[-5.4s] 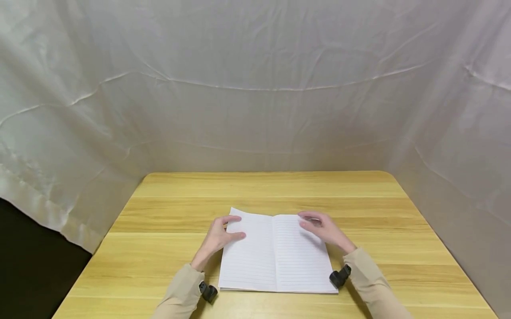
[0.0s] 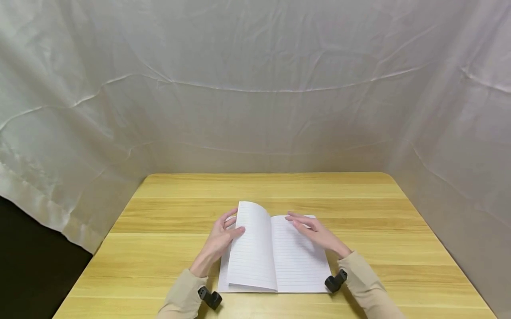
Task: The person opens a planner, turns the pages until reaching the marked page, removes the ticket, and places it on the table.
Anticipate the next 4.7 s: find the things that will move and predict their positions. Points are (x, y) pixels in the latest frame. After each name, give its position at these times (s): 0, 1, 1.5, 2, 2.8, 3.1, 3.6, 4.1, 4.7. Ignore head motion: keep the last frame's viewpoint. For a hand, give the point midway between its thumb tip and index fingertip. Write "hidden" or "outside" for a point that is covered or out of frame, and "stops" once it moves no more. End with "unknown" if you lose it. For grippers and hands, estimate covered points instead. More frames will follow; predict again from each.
left hand: (242, 219) (236, 223) (236, 229) (237, 230) (243, 224) (245, 222) (251, 223) (261, 222) (265, 229)
right hand: (291, 221) (304, 218) (304, 219) (306, 220) (306, 212) (303, 214) (297, 226) (289, 232) (282, 235)

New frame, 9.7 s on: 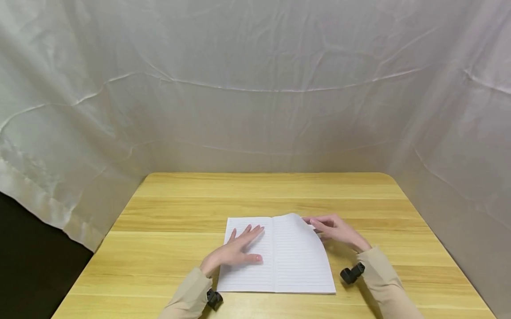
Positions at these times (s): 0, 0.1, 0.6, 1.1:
left hand: (264, 243) (263, 240) (266, 231) (270, 231)
right hand: (308, 222) (306, 224) (299, 232) (294, 237)

